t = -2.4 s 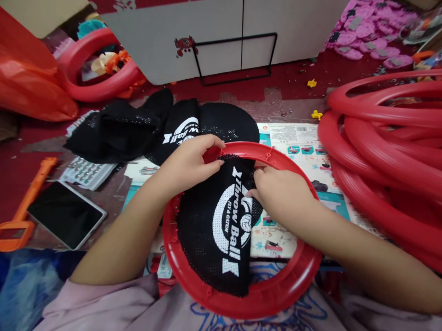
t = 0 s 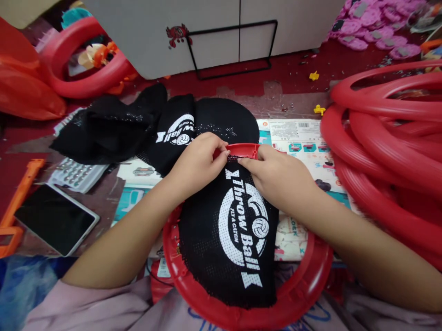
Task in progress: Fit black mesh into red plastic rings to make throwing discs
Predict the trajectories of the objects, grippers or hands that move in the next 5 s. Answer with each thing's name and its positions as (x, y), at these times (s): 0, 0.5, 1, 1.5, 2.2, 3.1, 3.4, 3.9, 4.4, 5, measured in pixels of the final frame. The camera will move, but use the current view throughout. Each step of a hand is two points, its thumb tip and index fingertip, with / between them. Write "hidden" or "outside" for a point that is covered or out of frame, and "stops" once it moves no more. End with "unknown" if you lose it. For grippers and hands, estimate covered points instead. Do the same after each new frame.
black mesh with Throw Ball logo: (230, 230) (233, 234) (236, 229) (238, 228) (238, 228) (227, 235) (226, 236) (229, 233) (228, 234) (223, 241)
red plastic ring with pegs: (247, 237) (250, 240) (252, 236) (254, 234) (252, 235) (243, 240) (241, 241) (242, 239) (241, 241) (234, 243)
left hand: (227, 152)/(223, 159) (230, 155)/(231, 154) (236, 168)/(247, 161) (228, 160)/(246, 158) (228, 165)/(245, 156) (238, 165)/(241, 163) (235, 161)/(236, 163) (235, 154)/(232, 160) (234, 156)/(234, 161) (235, 169)/(239, 169)
right hand: (255, 169)/(243, 165) (262, 171)/(248, 168) (262, 159)/(259, 164) (262, 157)/(252, 158) (258, 156)/(250, 157) (257, 173)/(248, 172) (256, 171)/(246, 171) (254, 162)/(247, 164) (256, 173)/(249, 172) (256, 182)/(257, 189)

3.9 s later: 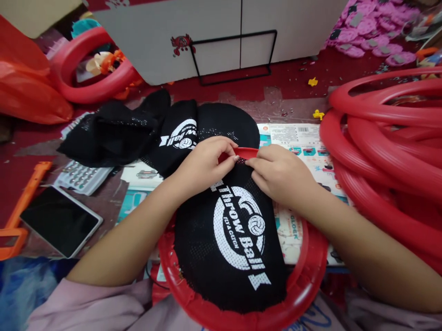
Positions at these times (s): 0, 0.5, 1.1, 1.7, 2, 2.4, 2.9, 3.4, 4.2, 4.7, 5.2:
black mesh with Throw Ball logo: (230, 235) (229, 237) (224, 243) (225, 241) (227, 240) (229, 240) (231, 238) (230, 236) (229, 229) (249, 233) (250, 233)
red plastic ring with pegs: (242, 242) (242, 243) (234, 246) (235, 245) (236, 244) (237, 245) (238, 244) (237, 241) (235, 236) (253, 240) (253, 239)
left hand: (235, 157)/(233, 163) (235, 160)/(235, 164) (236, 172)/(239, 172) (235, 161)/(232, 166) (234, 159)/(231, 164) (232, 159)/(231, 164) (237, 173)/(250, 161) (237, 173)/(250, 164) (229, 158)/(234, 139) (247, 161)/(248, 161) (246, 156)/(242, 161)
right hand: (255, 165)/(248, 167) (257, 176)/(249, 175) (256, 185)/(257, 192) (255, 176)/(246, 172) (257, 174)/(245, 167) (260, 176)/(247, 171) (265, 163)/(262, 170) (267, 160)/(264, 168) (268, 178)/(261, 172) (269, 164)/(266, 171) (269, 160)/(267, 167)

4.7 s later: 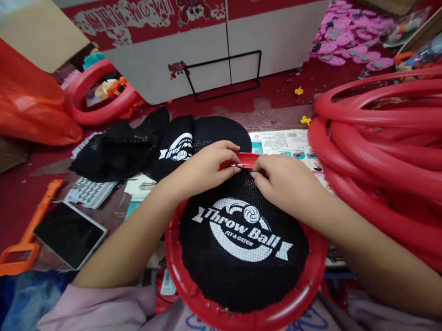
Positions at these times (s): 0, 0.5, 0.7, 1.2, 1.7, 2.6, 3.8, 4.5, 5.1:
black mesh with Throw Ball logo: (242, 236) (243, 236) (243, 235) (243, 235) (243, 236) (238, 226) (246, 236) stops
red plastic ring with pegs: (246, 243) (246, 243) (247, 242) (245, 243) (245, 243) (240, 235) (248, 241) stops
left hand: (237, 168)/(240, 168) (238, 164)/(234, 169) (237, 165)/(234, 169) (237, 165)/(234, 170) (238, 171)/(247, 160) (225, 162)/(231, 148) (236, 164)/(230, 172) (235, 166)/(233, 167) (240, 177)/(250, 165)
right hand: (258, 170)/(257, 176) (258, 167)/(258, 173) (260, 165)/(258, 171) (263, 164)/(263, 168) (266, 165)/(262, 171) (261, 177)/(267, 187) (254, 172)/(244, 173) (253, 167)/(252, 166) (260, 161)/(260, 167)

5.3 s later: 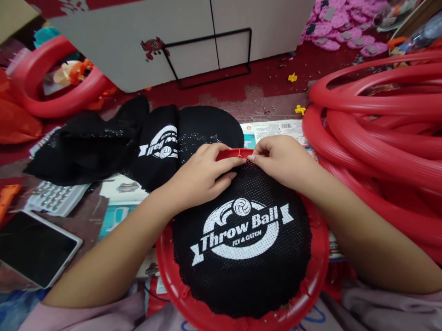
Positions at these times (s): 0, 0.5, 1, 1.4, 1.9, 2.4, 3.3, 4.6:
black mesh with Throw Ball logo: (240, 235) (232, 238) (234, 234) (234, 238) (235, 237) (234, 237) (234, 237) (234, 233)
red plastic ring with pegs: (242, 242) (232, 245) (235, 240) (237, 244) (237, 243) stops
left hand: (232, 173)/(244, 160) (219, 167)/(225, 157) (219, 167)/(220, 163) (219, 163)/(219, 168) (220, 159)/(217, 165) (224, 157)/(218, 163) (224, 159)/(219, 166) (223, 163)/(233, 154)
right hand: (253, 155)/(255, 160) (256, 150)/(259, 160) (244, 163)/(244, 163) (241, 162)/(245, 165) (240, 163)/(242, 168) (238, 164)/(235, 165) (241, 156)/(242, 163) (252, 142)/(254, 148)

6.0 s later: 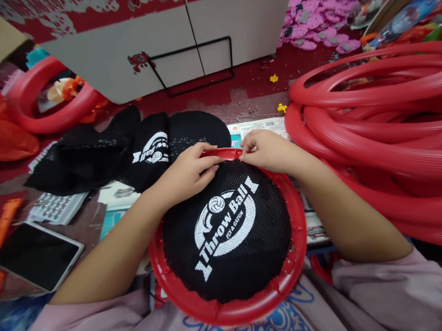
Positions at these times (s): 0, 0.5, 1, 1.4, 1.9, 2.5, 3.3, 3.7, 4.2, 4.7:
black mesh with Throw Ball logo: (227, 229) (228, 221) (229, 212) (175, 191) (102, 58) (128, 141) (116, 105) (90, 84) (88, 87) (133, 105)
red plastic ring with pegs: (227, 236) (228, 231) (229, 226) (161, 206) (67, 61) hidden (106, 57) (86, 42) (86, 47) (117, 72)
red plastic ring: (359, 80) (359, 80) (361, 85) outside (275, 32) (227, 75) (235, 61) (242, 44) (240, 53) (235, 78)
right hand: (245, 157)/(246, 162) (253, 137)/(254, 135) (288, 106)/(321, 102) outside unknown

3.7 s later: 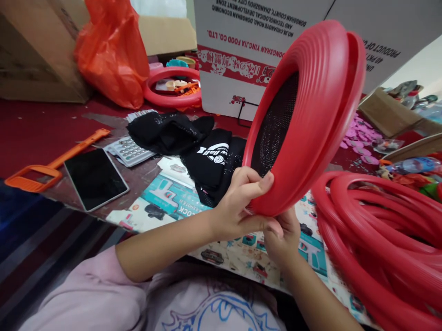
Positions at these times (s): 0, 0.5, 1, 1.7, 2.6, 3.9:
black mesh with Throw Ball logo: (275, 127) (280, 130) (302, 150) (343, 185) (319, 203) (318, 198)
red plastic ring with pegs: (294, 120) (298, 124) (293, 131) (353, 197) (313, 208) (315, 204)
red plastic ring: (314, 127) (313, 131) (302, 140) (313, 206) (269, 207) (270, 205)
left hand: (282, 246)/(276, 177) (276, 248)/(271, 174) (286, 249)/(269, 173) (289, 223)/(310, 199) (314, 244)/(310, 213) (299, 242)/(286, 196)
right hand: (259, 216)/(263, 197) (259, 221)/(258, 196) (253, 220)/(255, 191) unknown

